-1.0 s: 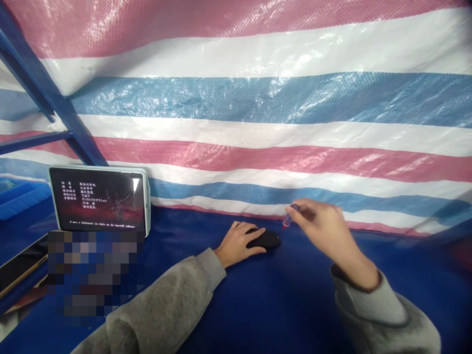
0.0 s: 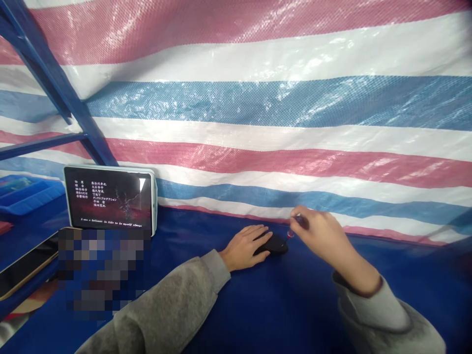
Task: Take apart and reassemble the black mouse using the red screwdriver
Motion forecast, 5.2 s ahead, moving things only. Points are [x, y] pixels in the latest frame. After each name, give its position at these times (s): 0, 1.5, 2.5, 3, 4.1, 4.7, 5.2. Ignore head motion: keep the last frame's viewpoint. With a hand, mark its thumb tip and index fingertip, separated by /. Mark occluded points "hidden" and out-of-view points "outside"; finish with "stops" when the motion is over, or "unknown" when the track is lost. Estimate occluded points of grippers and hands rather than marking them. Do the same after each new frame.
right hand: [294, 219]/[292, 221] [290, 220]/[291, 225] [287, 220]/[294, 222] [298, 220]/[291, 220] [295, 222]/[293, 225] [292, 221]/[292, 226] [284, 223]/[290, 222]

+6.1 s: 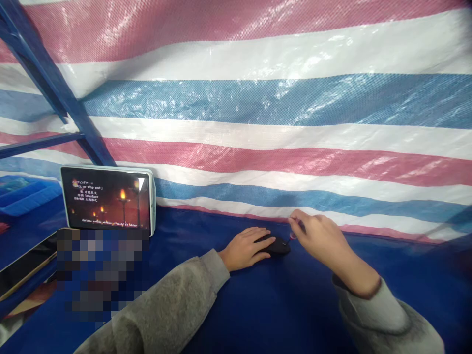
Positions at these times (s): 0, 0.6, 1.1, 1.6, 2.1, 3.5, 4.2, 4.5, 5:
right hand: [292, 219]/[292, 224] [289, 219]/[291, 222] [287, 218]/[291, 223] [294, 219]/[291, 222] [291, 218]/[292, 221] [290, 219]/[290, 220] [289, 219]/[291, 219] [289, 218]/[292, 223] [291, 221]/[287, 214]

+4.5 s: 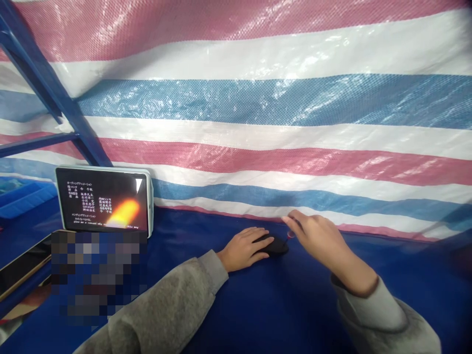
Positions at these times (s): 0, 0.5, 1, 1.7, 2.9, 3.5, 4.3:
black computer mouse: [270, 245] [270, 245] [269, 245] [270, 244] [268, 240] [264, 237] [267, 243]
red screwdriver with clear handle: [291, 233] [291, 233] [291, 233] [290, 234] [280, 266] [262, 270] [262, 270]
left hand: [270, 257]/[275, 240] [270, 258]/[275, 240] [270, 258]/[275, 240] [270, 257]/[274, 240] [263, 251]/[272, 232] [262, 236]/[264, 226] [261, 240]/[264, 237]
right hand: [288, 218]/[290, 222] [290, 221]/[285, 214] [284, 220]/[289, 220] [280, 220]/[289, 225] [290, 260]/[280, 261] [275, 258]/[270, 252] [273, 250]/[271, 235]

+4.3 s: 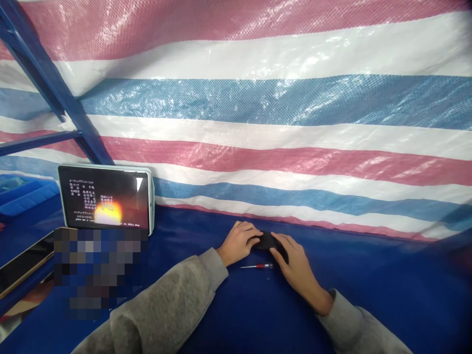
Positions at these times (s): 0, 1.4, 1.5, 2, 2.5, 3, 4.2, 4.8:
red screwdriver with clear handle: [260, 266] [260, 266] [260, 266] [260, 266] [260, 266] [260, 266] [276, 257] [287, 224]
left hand: [260, 238]/[264, 236] [258, 238]/[259, 240] [258, 238]/[261, 238] [264, 248]/[267, 237] [265, 253]/[268, 236] [267, 246]/[267, 233] [269, 249]/[270, 232] [269, 251]/[273, 237]
right hand: [273, 249]/[271, 234] [273, 249]/[272, 235] [274, 249]/[272, 234] [274, 249]/[271, 234] [274, 249]/[272, 234] [278, 250]/[275, 230] [285, 254]/[283, 256] [288, 219]/[289, 225]

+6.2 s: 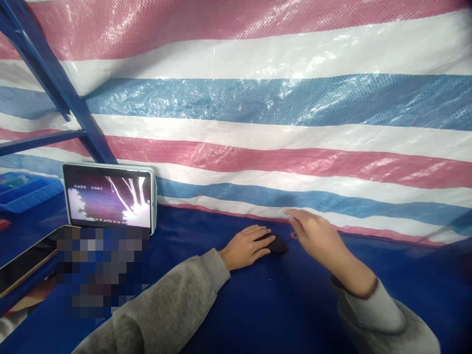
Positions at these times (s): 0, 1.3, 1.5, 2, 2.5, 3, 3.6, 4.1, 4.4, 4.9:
left hand: [270, 252]/[276, 238] [273, 256]/[283, 245] stops
right hand: [295, 219]/[284, 214] [299, 218]/[289, 214] [297, 222]/[287, 218] [301, 223]/[290, 215] [301, 222]/[290, 214] [301, 225]/[288, 217] [303, 226]/[288, 217] [301, 222]/[289, 216] [299, 222]/[288, 217] [298, 219]/[289, 214]

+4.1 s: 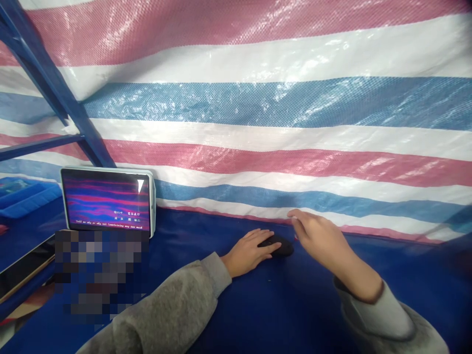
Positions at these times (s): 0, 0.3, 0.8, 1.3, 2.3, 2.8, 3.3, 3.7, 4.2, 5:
red screwdriver with clear handle: [296, 235] [296, 235] [296, 233] [296, 233] [295, 233] [294, 232] [294, 229] [302, 226] [300, 227] [277, 256]
right hand: [300, 223]/[288, 217] [297, 222]/[286, 217] [296, 219]/[288, 214] [297, 219]/[286, 211] [299, 221]/[286, 212] [295, 221]/[284, 213] [298, 219]/[286, 211] [308, 217]/[295, 208] [306, 218]/[293, 210] [284, 247]/[270, 241]

